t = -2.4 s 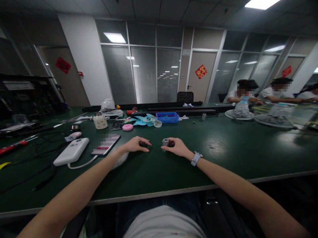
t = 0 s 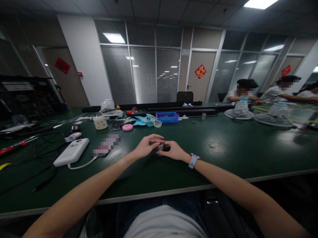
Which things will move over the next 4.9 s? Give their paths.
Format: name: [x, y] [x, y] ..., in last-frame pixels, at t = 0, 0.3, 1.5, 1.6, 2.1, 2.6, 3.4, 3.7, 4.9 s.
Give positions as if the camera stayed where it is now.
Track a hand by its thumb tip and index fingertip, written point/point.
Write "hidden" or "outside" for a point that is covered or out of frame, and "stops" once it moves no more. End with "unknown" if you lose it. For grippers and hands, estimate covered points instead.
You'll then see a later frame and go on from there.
small grey metal cylinder: [160, 147] [160, 147] [165, 141] [165, 141] [165, 141] [162, 145] stops
left hand: [161, 144]/[163, 138] [161, 144]/[162, 138] [153, 149]/[153, 142] [152, 150]/[152, 143] [145, 151]/[148, 143] [157, 141]/[155, 136] [162, 142]/[159, 136] stops
right hand: [158, 154]/[157, 149] [158, 154]/[157, 148] [162, 147]/[163, 142] [162, 147]/[163, 142] [162, 147]/[163, 142] [159, 152]/[158, 147] stops

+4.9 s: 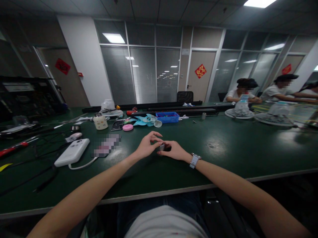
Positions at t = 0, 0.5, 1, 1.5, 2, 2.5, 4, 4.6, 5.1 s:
small grey metal cylinder: [162, 147] [165, 141] [166, 142] [164, 143] [162, 147] [162, 147] [163, 144] stops
tiny metal screw: [162, 142] [161, 142] [160, 141] [159, 141] [163, 141] [163, 143] [150, 146] [157, 143] [163, 140]
left hand: [163, 143]/[161, 137] [155, 146]/[152, 140] [146, 151]/[149, 144] [158, 142]/[156, 137] [163, 142]/[160, 139] [163, 144]/[162, 140] [145, 149]/[148, 142] [144, 150]/[147, 145] [162, 140]/[162, 138]
right hand: [159, 154]/[158, 148] [162, 147]/[162, 142] [163, 147]/[163, 141] [161, 149]/[161, 144] [159, 154]/[159, 149] [159, 154]/[158, 149] [161, 150]/[161, 144] stops

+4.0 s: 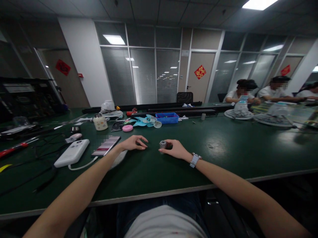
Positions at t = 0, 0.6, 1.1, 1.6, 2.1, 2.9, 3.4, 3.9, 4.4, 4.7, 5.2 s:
tiny metal screw: [150, 147] [157, 143] [163, 140] hidden hidden [162, 144] [162, 144] [155, 138] [158, 139] [159, 140] [162, 141]
left hand: [145, 150]/[148, 142] [144, 151]/[147, 145] [161, 140]/[162, 139] [163, 142]/[164, 140] [162, 143]/[164, 141] [163, 145]/[163, 134] [162, 145]/[160, 136] [155, 140]/[153, 133] [145, 153]/[150, 144] [147, 151]/[149, 149] [161, 141]/[162, 140]

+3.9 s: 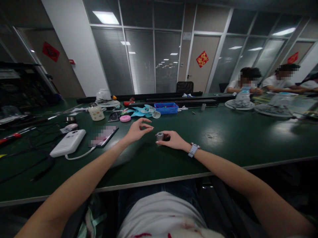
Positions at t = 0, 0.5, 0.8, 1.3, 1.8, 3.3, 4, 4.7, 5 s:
tiny metal screw: [153, 128] [156, 129] [158, 130] [161, 131] stops
left hand: [153, 130]/[151, 123] [144, 143]/[148, 134] [146, 141]/[148, 139] [159, 131]/[161, 130] [161, 132]/[162, 130] [161, 133]/[160, 127] [158, 135]/[155, 128] [162, 142]/[162, 133] [160, 143]/[161, 134]
right hand: [158, 143]/[157, 138] [158, 142]/[157, 136] [158, 142]/[157, 136] [158, 142]/[158, 137] [158, 142]/[159, 138] [158, 142]/[158, 138] [161, 133]/[159, 125] [166, 134]/[164, 128] [167, 142]/[163, 135]

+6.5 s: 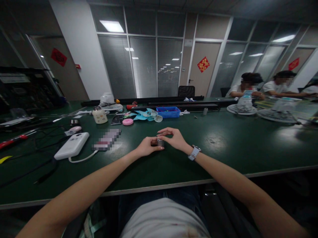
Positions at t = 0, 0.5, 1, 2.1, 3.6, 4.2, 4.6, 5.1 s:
tiny metal screw: [160, 137] [160, 137] [161, 133] [161, 136] [159, 137] [167, 138] [168, 147] [167, 138]
right hand: [159, 138]/[158, 133] [161, 140]/[161, 131] [163, 135]/[163, 129] [162, 136]/[161, 130] [159, 138]/[158, 133] [170, 140]/[169, 135] [174, 148]/[168, 140] [169, 139]/[167, 138]

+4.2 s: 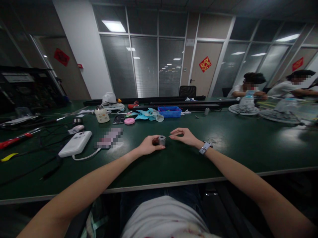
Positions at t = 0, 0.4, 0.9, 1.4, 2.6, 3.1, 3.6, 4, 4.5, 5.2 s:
tiny metal screw: [169, 137] [170, 146] [169, 137] [161, 136] stops
right hand: [171, 139]/[170, 134] [175, 147]/[170, 140] [171, 139]/[168, 137] [162, 136]/[159, 135] [162, 135]/[162, 138] [164, 134]/[162, 133] [175, 145]/[171, 140] [173, 144]/[169, 139] [162, 134]/[160, 128] [160, 134]/[160, 130]

